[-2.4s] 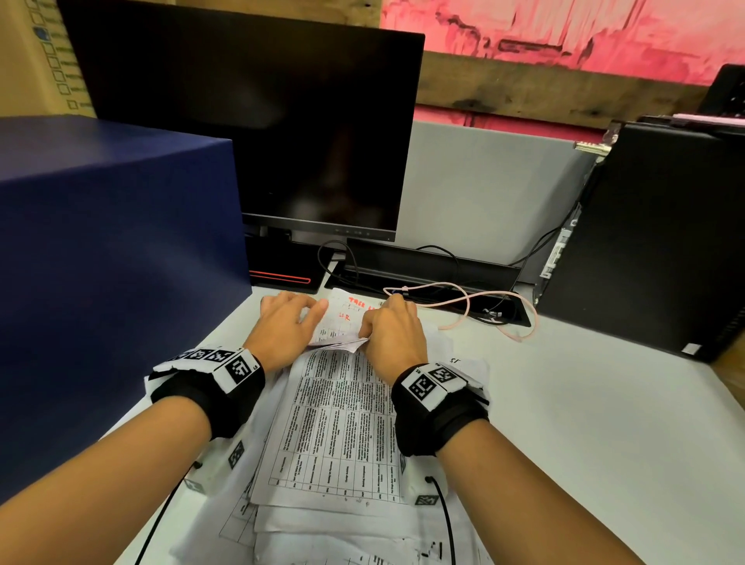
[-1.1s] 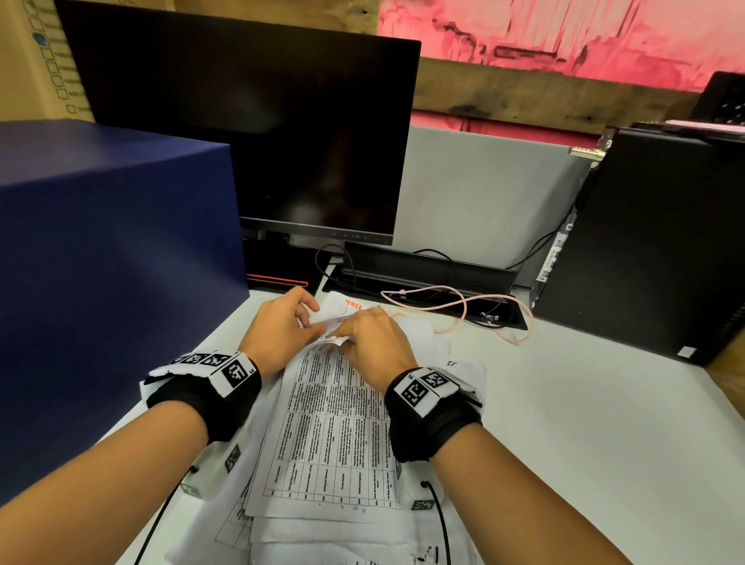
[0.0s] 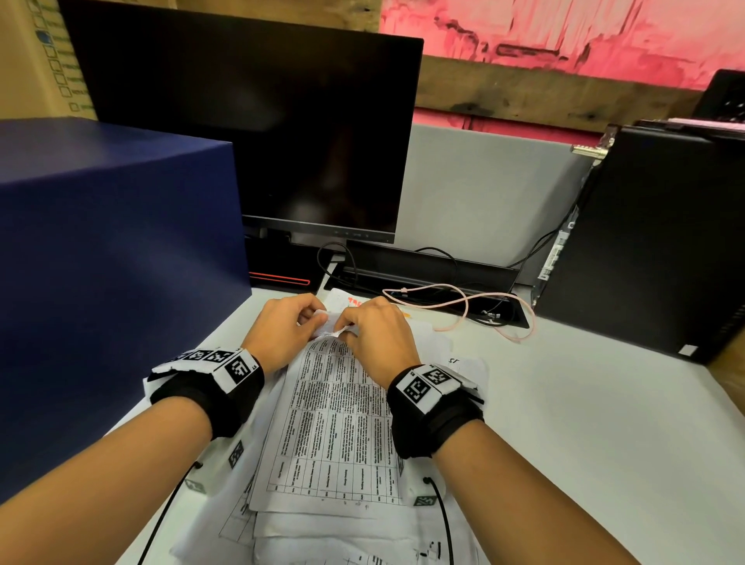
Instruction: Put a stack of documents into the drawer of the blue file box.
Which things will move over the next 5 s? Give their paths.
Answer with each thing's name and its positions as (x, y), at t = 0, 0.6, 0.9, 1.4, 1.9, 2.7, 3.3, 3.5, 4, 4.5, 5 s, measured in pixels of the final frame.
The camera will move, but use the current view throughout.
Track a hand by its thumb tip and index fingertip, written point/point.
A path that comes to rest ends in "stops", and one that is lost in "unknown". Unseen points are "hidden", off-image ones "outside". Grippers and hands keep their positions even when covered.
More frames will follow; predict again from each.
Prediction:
stack of printed documents marked H.R in black: (333, 417) (333, 417) (334, 419) (352, 406) (401, 263) (373, 326) (366, 337) (372, 303) (354, 327) (280, 344) (82, 402)
left hand: (324, 312)/(327, 318) (339, 327)/(333, 336) (341, 341)/(335, 344) (323, 345)/(330, 350) (322, 220)/(327, 183) (294, 220)/(312, 223) (284, 252)/(306, 247) (272, 227)/(297, 222) (261, 250)/(283, 242) (136, 190)/(165, 190) outside
right hand: (343, 332)/(334, 326) (359, 334)/(340, 328) (359, 342)/(342, 335) (367, 308)/(374, 276) (485, 244)/(485, 235) (466, 275)/(451, 280) (466, 294)/(462, 291) (484, 270)/(477, 276) (449, 285)/(450, 282) (384, 278)/(377, 288) (246, 286)/(221, 283)

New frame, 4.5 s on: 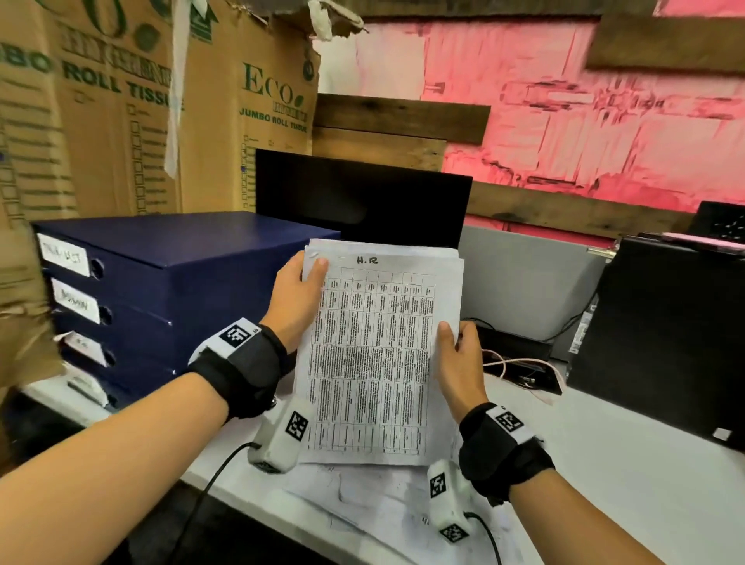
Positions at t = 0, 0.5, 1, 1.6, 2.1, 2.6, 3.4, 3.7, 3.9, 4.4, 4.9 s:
stack of printed documents marked H.R in black: (377, 353) (293, 355) (266, 404) (241, 398) (121, 352) outside outside outside outside (35, 389) (23, 389)
blue drawer labelled H.R: (111, 359) (111, 359) (122, 363) (115, 364) outside (8, 449) (8, 449) (8, 449) (8, 449) (8, 449) (4, 444)
left hand: (322, 257)/(333, 258) (215, 243)/(212, 274) (118, 379)/(125, 372) (86, 388)/(117, 367) outside outside outside outside outside outside outside
right hand: (445, 321)/(439, 328) (369, 311)/(354, 309) (330, 332)/(320, 357) (304, 323)/(297, 350) (210, 268)/(198, 294) (81, 293)/(71, 304) (84, 393)/(73, 386) (97, 367)/(123, 357) (70, 365)/(121, 349) outside outside

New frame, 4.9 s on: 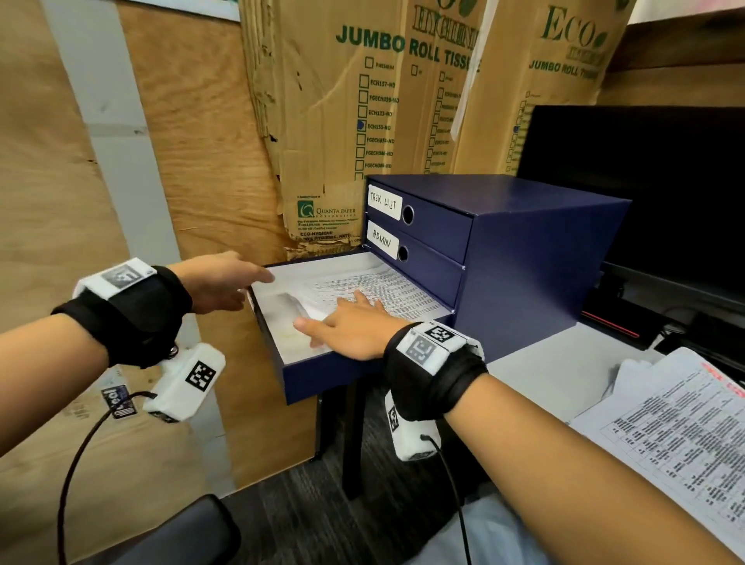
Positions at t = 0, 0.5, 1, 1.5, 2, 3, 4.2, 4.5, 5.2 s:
stack of printed documents marked H.R in black: (361, 294) (357, 290) (341, 302) hidden hidden hidden hidden hidden hidden
blue drawer labelled H.R: (332, 328) (329, 327) (335, 320) (406, 297) (398, 292) hidden hidden hidden hidden
stack of printed documents marked TASK LIST: (681, 431) (681, 431) (681, 431) (681, 431) (681, 431) (681, 431) outside outside outside
left hand: (272, 281)/(263, 283) (255, 298)/(257, 301) (274, 304)/(279, 306) (413, 308)/(418, 294) (391, 304)/(393, 291) (673, 350)/(691, 349) (652, 387)/(682, 400) (642, 384)/(666, 408) (664, 406)/(669, 411)
right hand: (295, 319)/(309, 341) (276, 322)/(306, 334) (354, 256)/(366, 278) (496, 249)/(478, 234) (589, 305)/(571, 285) outside outside (742, 419)/(729, 398) outside

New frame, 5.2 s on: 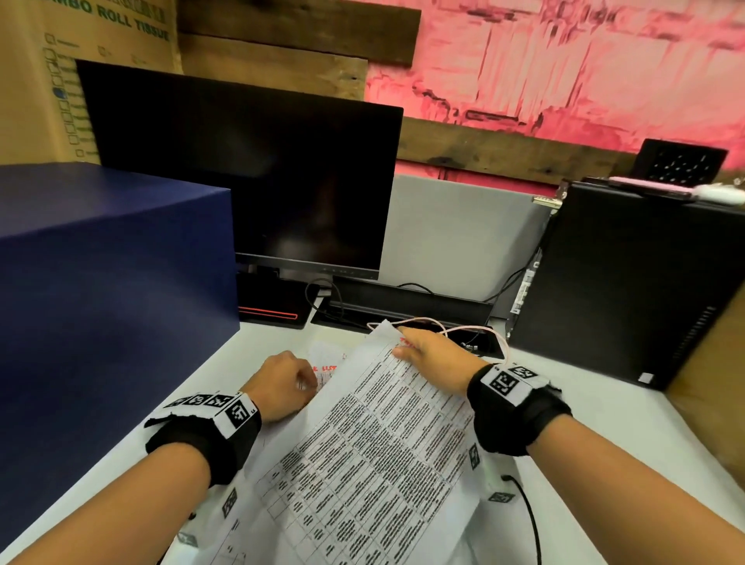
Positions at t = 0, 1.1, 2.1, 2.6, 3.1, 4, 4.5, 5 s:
stack of printed documents marked TASK LIST: (372, 454) (428, 504) (351, 479) (352, 467) (348, 470) (378, 485) (490, 506) (448, 478)
left hand: (314, 390)/(318, 392) (340, 415)/(323, 404) (338, 389)/(349, 401) (299, 365)/(290, 369) (307, 387)/(308, 392) (325, 393)/(301, 415) (291, 422)/(276, 411) (317, 368)/(300, 367)
right hand: (392, 348)/(387, 351) (454, 417)/(461, 416) (369, 367)/(353, 341) (355, 382)/(352, 369) (355, 386)/(344, 387) (380, 390)/(377, 391) (449, 415)/(429, 399) (415, 344)/(412, 338)

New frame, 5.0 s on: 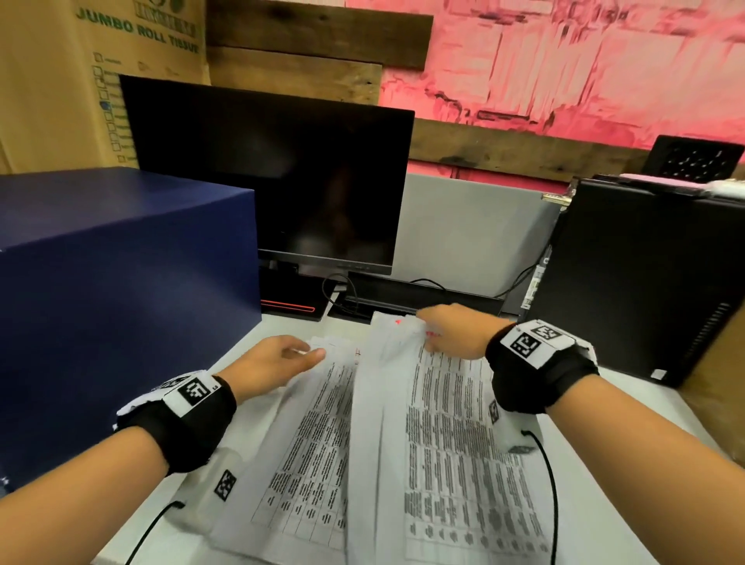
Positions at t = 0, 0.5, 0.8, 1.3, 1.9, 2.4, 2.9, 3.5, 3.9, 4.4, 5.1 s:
stack of printed documents marked TASK LIST: (448, 448) (357, 341) (358, 316) (356, 310) (366, 328) (307, 325) (114, 371) (102, 326) (33, 243) outside outside
left hand: (333, 353)/(318, 354) (307, 291)/(316, 279) (297, 267)/(308, 257) (296, 272)/(300, 263) (307, 294)/(312, 286) (196, 288)/(219, 286) outside outside outside unknown
right hand: (425, 334)/(422, 329) (427, 266)/(472, 237) (433, 267)/(440, 254) (434, 295)/(435, 283) (437, 311)/(433, 305) (377, 296)/(367, 301) (211, 301)/(206, 310) (185, 272)/(179, 279) (141, 208)/(140, 221) outside outside

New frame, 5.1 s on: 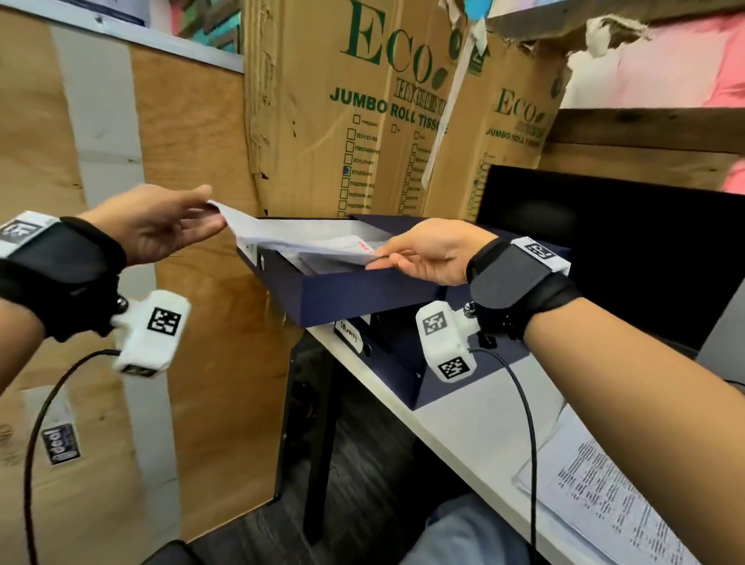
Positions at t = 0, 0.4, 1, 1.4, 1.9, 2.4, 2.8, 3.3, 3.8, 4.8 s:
stack of printed documents marked TASK LIST: (309, 239) (352, 241) (340, 253) (384, 251) hidden hidden hidden hidden hidden hidden
blue drawer labelled TASK LIST: (332, 274) (332, 274) (328, 273) (356, 266) (394, 254) (418, 250) hidden hidden hidden hidden
stack of printed documents marked HR in red: (605, 499) (605, 499) (605, 499) (605, 499) (605, 499) (605, 499) (605, 499) (623, 481) (628, 482) (632, 485)
left hand: (210, 189)/(215, 201) (296, 222)/(290, 231) (239, 227)/(246, 229) (299, 251)/(275, 230) (393, 273)/(369, 236) (557, 300)/(581, 275) (614, 367)/(609, 353) (602, 406)/(598, 390) (615, 394)/(586, 415) (610, 427)/(613, 415)
right hand: (382, 251)/(378, 259) (423, 233)/(429, 251) (326, 242)/(343, 284) (427, 197)/(421, 240) (441, 247)/(444, 250) (646, 312)/(636, 299) (734, 383)/(719, 372) (627, 447)/(647, 434) (661, 459)/(656, 451) (617, 453)/(613, 443)

